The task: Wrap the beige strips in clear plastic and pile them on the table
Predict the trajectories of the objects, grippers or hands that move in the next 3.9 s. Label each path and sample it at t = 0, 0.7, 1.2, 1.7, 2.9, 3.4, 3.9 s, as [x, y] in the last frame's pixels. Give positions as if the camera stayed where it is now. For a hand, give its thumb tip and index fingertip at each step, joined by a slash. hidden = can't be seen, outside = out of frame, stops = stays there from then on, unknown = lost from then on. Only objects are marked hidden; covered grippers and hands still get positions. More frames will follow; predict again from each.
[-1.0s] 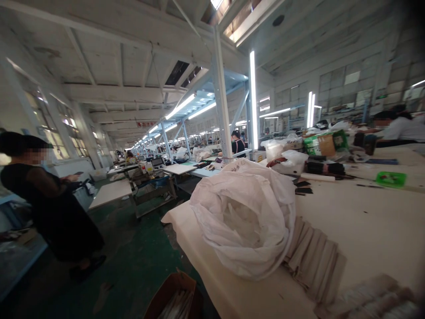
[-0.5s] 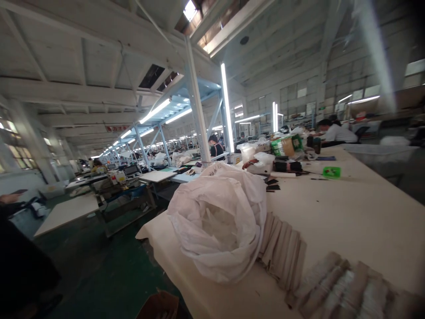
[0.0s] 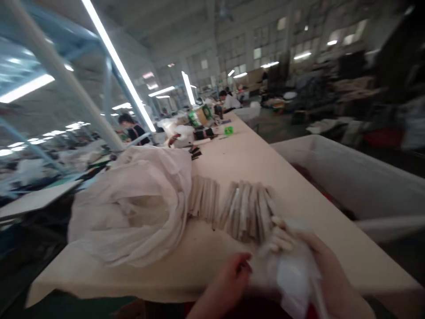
bunch of clear plastic film: hidden [284, 266] [289, 268] [288, 265] [294, 241] [278, 249] [277, 263]
bunch of beige strips: [213, 200] [213, 200] [213, 200] [214, 199] [240, 229] [250, 225] [248, 218]
left hand: [237, 255]/[235, 248] [271, 236]/[272, 244] [220, 205]/[217, 204] [219, 209]/[216, 206] [239, 266]/[241, 252] [252, 257]/[251, 252] [255, 239]/[254, 239]

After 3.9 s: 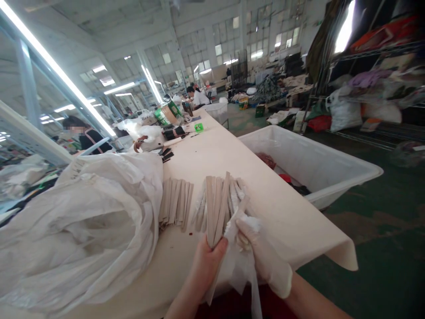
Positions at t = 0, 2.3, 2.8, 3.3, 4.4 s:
bunch of clear plastic film: [242, 254] [246, 262] [259, 252] [260, 245] [254, 258]
bunch of beige strips: [216, 215] [230, 220] [229, 205] [251, 208] [245, 210]
left hand: [224, 235]/[224, 234] [233, 251]/[227, 256] [231, 225]/[230, 232] [248, 231]/[245, 234] [245, 231]/[245, 236]
right hand: [238, 220]/[233, 225] [243, 224]/[229, 232] [253, 213]/[247, 218] [254, 216]/[248, 216] [252, 225]/[243, 227]

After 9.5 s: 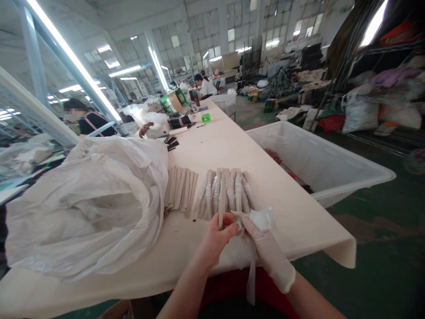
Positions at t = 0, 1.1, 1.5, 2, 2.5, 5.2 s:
bunch of clear plastic film: [248, 244] [269, 237] [273, 233] [264, 242] [245, 249] [269, 238]
bunch of beige strips: [222, 200] [237, 224] [243, 234] [245, 226] [249, 216] hidden
left hand: [239, 225]/[233, 221] [229, 243]/[234, 250] [229, 255]/[235, 267] [227, 247]/[230, 253] [225, 238]/[225, 249] unknown
right hand: [242, 218]/[239, 214] [267, 201]/[268, 213] [266, 205]/[262, 211] [241, 226]/[235, 223] [244, 214]/[239, 218] [272, 199]/[266, 198]

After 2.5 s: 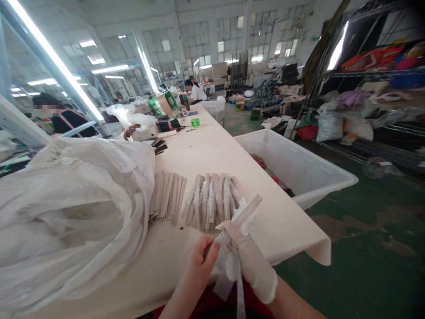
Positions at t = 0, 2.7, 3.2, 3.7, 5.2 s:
bunch of clear plastic film: [232, 258] [256, 244] [244, 246] [244, 232] [236, 249]
right hand: [232, 221]/[227, 225] [258, 205]/[253, 203] [246, 206]/[240, 204] [247, 200]/[246, 202] [232, 228]/[231, 223]

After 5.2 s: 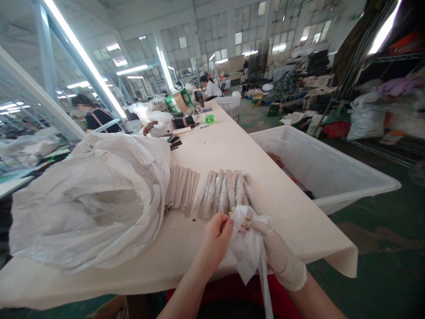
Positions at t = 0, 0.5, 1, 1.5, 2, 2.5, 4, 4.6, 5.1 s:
bunch of clear plastic film: [248, 243] [244, 245] [243, 241] [250, 232] [258, 235] [262, 233] [255, 240] [244, 245] [252, 233]
bunch of beige strips: [191, 192] [191, 192] [191, 192] [191, 192] [187, 189] [210, 195] [223, 211] [223, 203] [211, 185]
left hand: [232, 223]/[234, 230] [239, 229]/[239, 230] [231, 230]/[229, 234] [195, 195]/[194, 196] [196, 201]/[192, 199] [205, 212]/[205, 227] [226, 240]/[220, 244] [222, 227]/[220, 234] [215, 203]/[215, 210]
right hand: [246, 223]/[245, 218] [237, 217]/[236, 222] [237, 219]/[234, 218] [243, 213]/[244, 219] [259, 224]/[262, 235] [263, 195]/[267, 213] [248, 207]/[240, 206] [243, 208]/[238, 213] [255, 204]/[245, 206]

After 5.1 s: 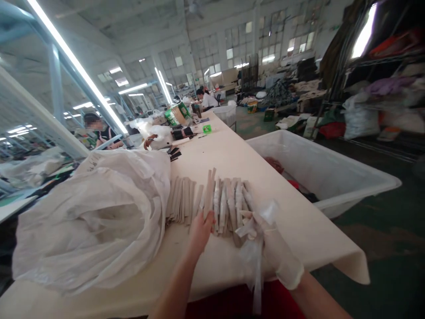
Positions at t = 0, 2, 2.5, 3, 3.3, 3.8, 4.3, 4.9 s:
bunch of clear plastic film: [254, 243] [254, 226] [249, 235] [243, 246] [241, 254] [253, 251] [246, 261] [245, 249]
bunch of beige strips: [209, 197] [228, 234] [222, 229] [217, 224] [223, 226] [214, 198] [251, 220] [240, 217]

